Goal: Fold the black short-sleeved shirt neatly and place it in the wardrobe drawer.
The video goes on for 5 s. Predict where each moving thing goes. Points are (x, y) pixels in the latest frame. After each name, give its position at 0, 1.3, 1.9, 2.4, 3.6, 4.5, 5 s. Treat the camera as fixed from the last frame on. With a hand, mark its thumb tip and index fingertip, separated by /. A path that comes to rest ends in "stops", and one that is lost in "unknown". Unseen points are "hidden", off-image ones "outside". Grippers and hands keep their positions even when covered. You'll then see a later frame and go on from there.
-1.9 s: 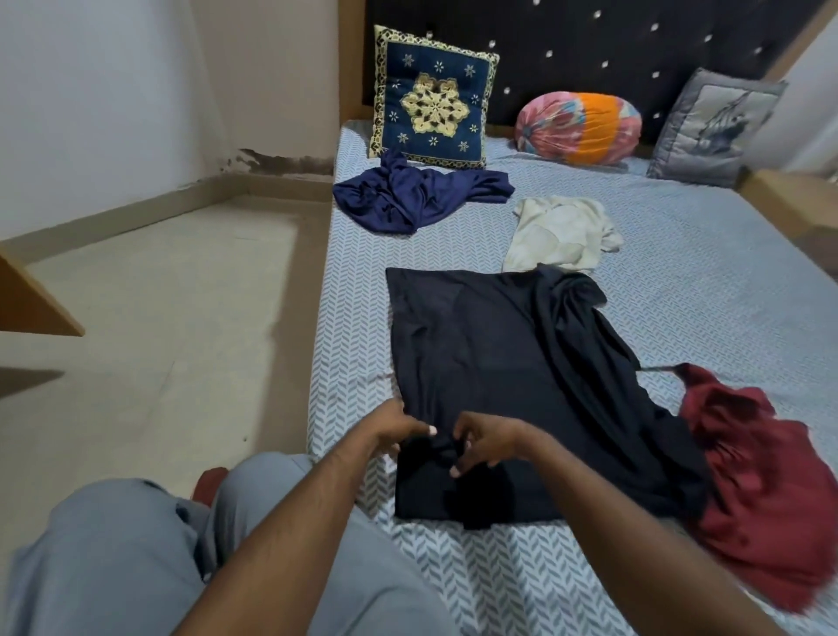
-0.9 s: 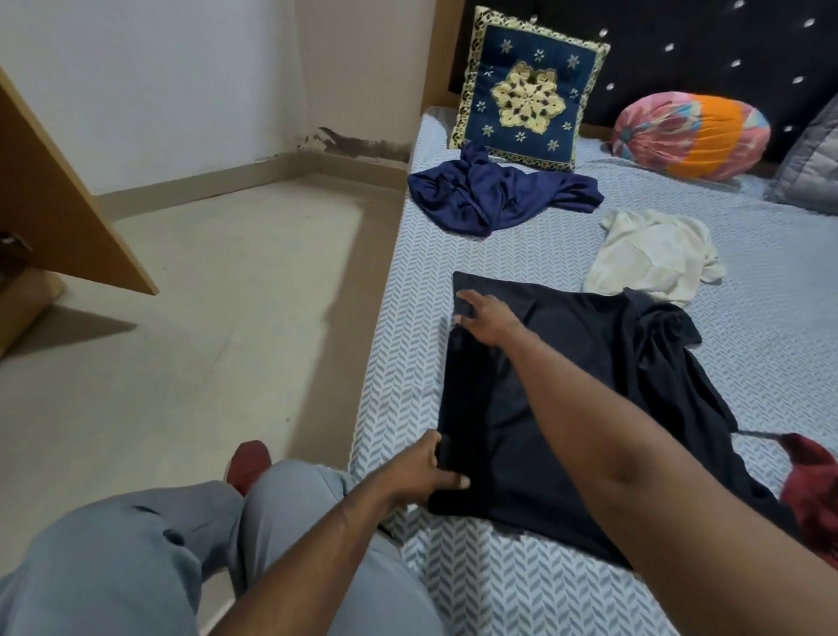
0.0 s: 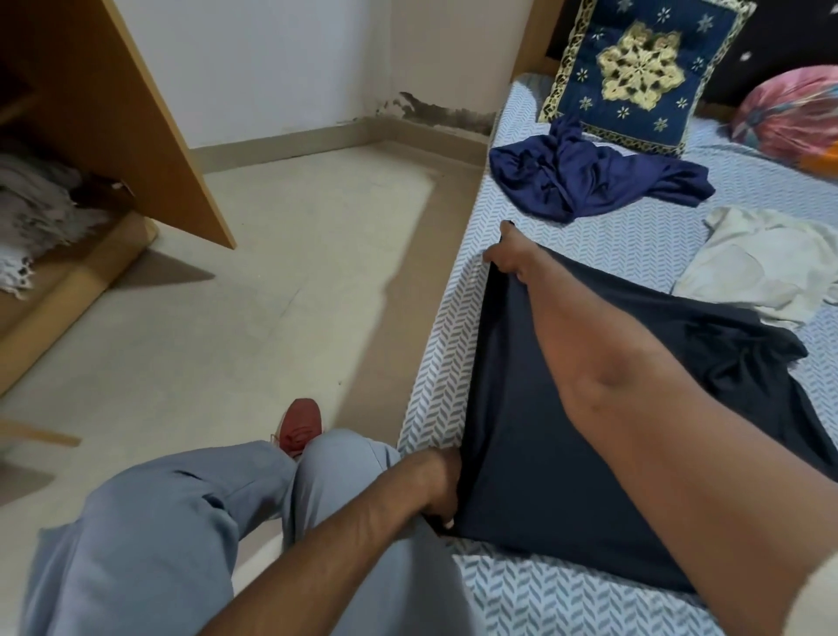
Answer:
black short-sleeved shirt: (589, 433) (631, 472) (641, 511) (640, 485) (611, 443) (625, 443) (621, 433)
left hand: (448, 523)/(453, 481) (429, 502)/(427, 465) (412, 561)/(406, 517) (599, 499)/(604, 443) (631, 445)/(641, 359) (625, 437)/(648, 345) (617, 431)/(649, 341)
right hand: (489, 255)/(501, 230) outside outside outside outside (810, 402)/(815, 404) (758, 341)/(794, 319)

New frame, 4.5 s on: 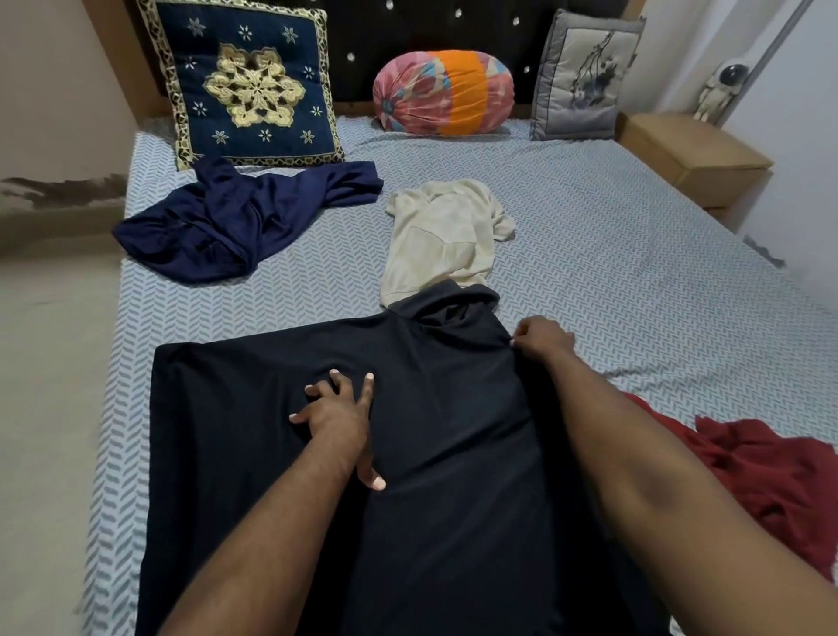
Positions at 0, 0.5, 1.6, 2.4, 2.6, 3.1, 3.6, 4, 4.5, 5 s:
black short-sleeved shirt: (399, 479) (394, 469) (388, 476) (361, 470) (360, 464) (362, 466) (392, 516) (392, 534) (390, 564) (395, 569)
left hand: (382, 488)/(368, 371) (375, 485)/(369, 365) (378, 468)/(356, 374) (178, 363)/(186, 356) (175, 333)/(159, 344) (129, 365)/(109, 339) (178, 553)/(147, 561) outside outside outside
right hand: (514, 339)/(519, 337) (461, 306)/(476, 273) (435, 368)/(458, 334) (384, 324)/(375, 316) (395, 311)/(399, 309) (389, 319)/(389, 291) (350, 523)/(344, 505) outside (619, 605)/(638, 571) (688, 612)/(703, 594)

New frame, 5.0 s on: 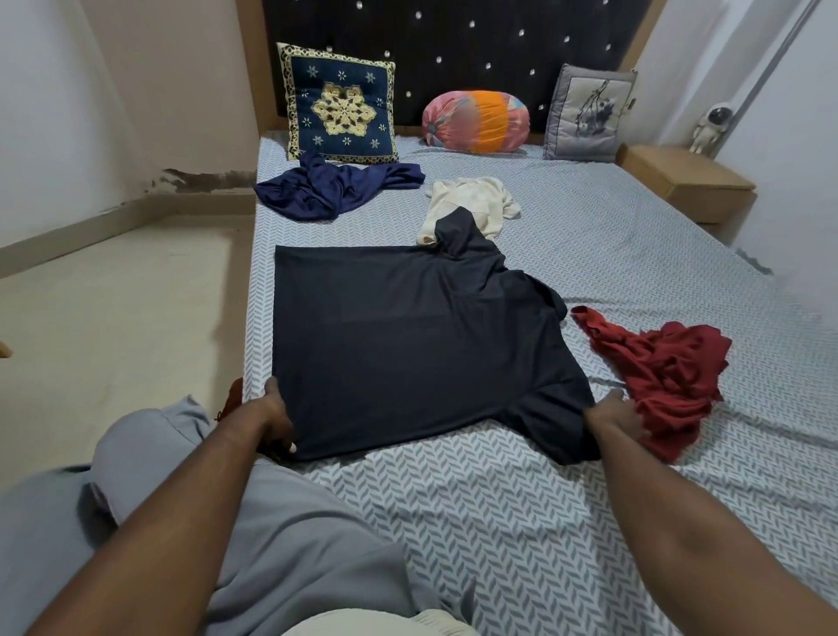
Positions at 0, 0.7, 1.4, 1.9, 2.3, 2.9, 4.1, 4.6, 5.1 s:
black short-sleeved shirt: (419, 341) (415, 340) (411, 318) (408, 301) (405, 301) (413, 300) (405, 301) stops
left hand: (287, 452)/(279, 375) (294, 456)/(285, 445) (303, 406)/(299, 407) (290, 331)/(289, 330) (288, 321)/(278, 321) (387, 359)/(379, 321) (397, 340)/(373, 302) (395, 340)/(392, 284) (395, 340)/(393, 281)
right hand: (600, 405)/(615, 404) (511, 424)/(508, 418) (497, 374)/(499, 375) (471, 318)/(469, 319) (453, 313)/(456, 307) (500, 353)/(497, 347) (535, 289)/(543, 286) (559, 295)/(559, 303) (541, 279)/(551, 280)

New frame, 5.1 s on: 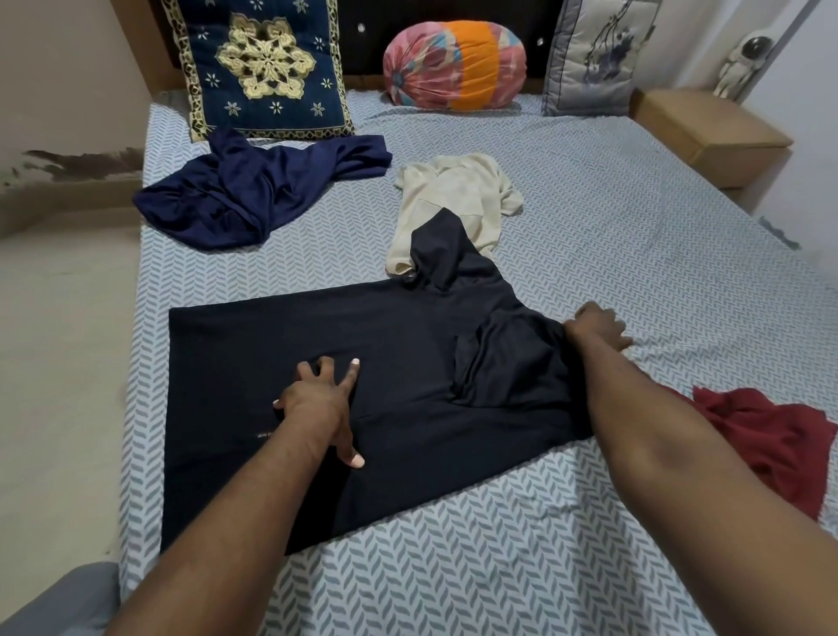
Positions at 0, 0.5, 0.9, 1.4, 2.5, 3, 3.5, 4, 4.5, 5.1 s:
black short-sleeved shirt: (377, 387) (372, 400) (364, 403) (377, 429) stops
left hand: (362, 467)/(355, 356) (271, 364)/(267, 314) (178, 315)/(186, 308) (164, 437)/(171, 434) (365, 462)/(329, 388) stops
right hand: (564, 325)/(576, 322) (420, 299)/(409, 269) (428, 278)/(422, 281) (473, 352)/(476, 348) (510, 327)/(547, 299) (609, 388)/(626, 393) (567, 370)/(580, 368) (503, 416)/(500, 401) (549, 367)/(565, 380) (552, 327)/(552, 329)

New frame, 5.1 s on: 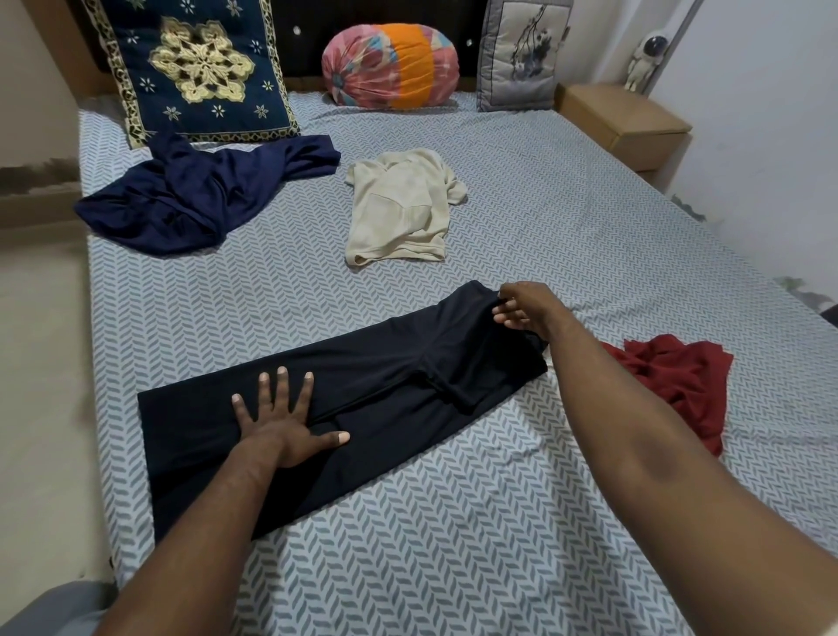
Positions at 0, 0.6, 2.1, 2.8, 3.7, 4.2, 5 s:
black short-sleeved shirt: (351, 401) (352, 401) (347, 403) (357, 412) (380, 400) (388, 399) (407, 386)
left hand: (351, 434)/(307, 375) (351, 433)/(307, 375) (352, 435)/(307, 376) (349, 431)/(306, 372) (171, 540)/(132, 531) (194, 528)/(194, 519) (259, 486)/(234, 465)
right hand: (501, 297)/(501, 299) (505, 293)/(509, 293) (533, 348)/(545, 347) (465, 323)/(472, 297) (123, 469)/(167, 410) (163, 426)/(183, 412) (263, 393)/(277, 356)

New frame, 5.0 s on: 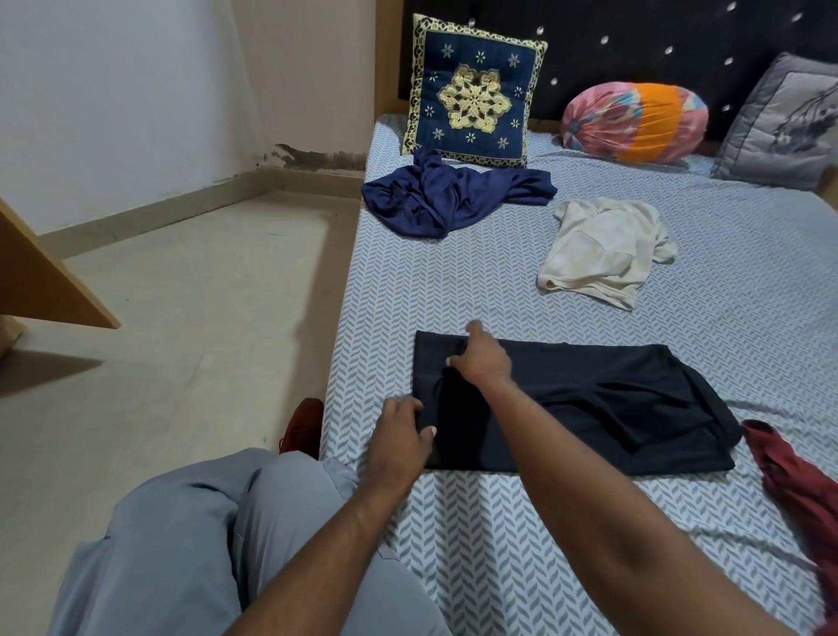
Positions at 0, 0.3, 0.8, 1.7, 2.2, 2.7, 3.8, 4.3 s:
black short-sleeved shirt: (576, 404) (575, 405) (498, 415) (544, 421) (549, 420) (549, 421) (442, 416) (441, 414)
left hand: (432, 426)/(419, 403) (452, 427)/(432, 407) (319, 434)/(336, 415) (498, 446)/(477, 394) (500, 430)/(476, 385) (496, 461)/(508, 403) (516, 489)/(481, 460) (519, 511)/(501, 463)
right hand: (450, 360)/(468, 337) (409, 365)/(446, 351) (326, 371)/(334, 322) (601, 388)/(579, 358) (609, 415)/(630, 369) (630, 463)/(655, 412) (531, 396)/(535, 381) (544, 400)/(517, 389)

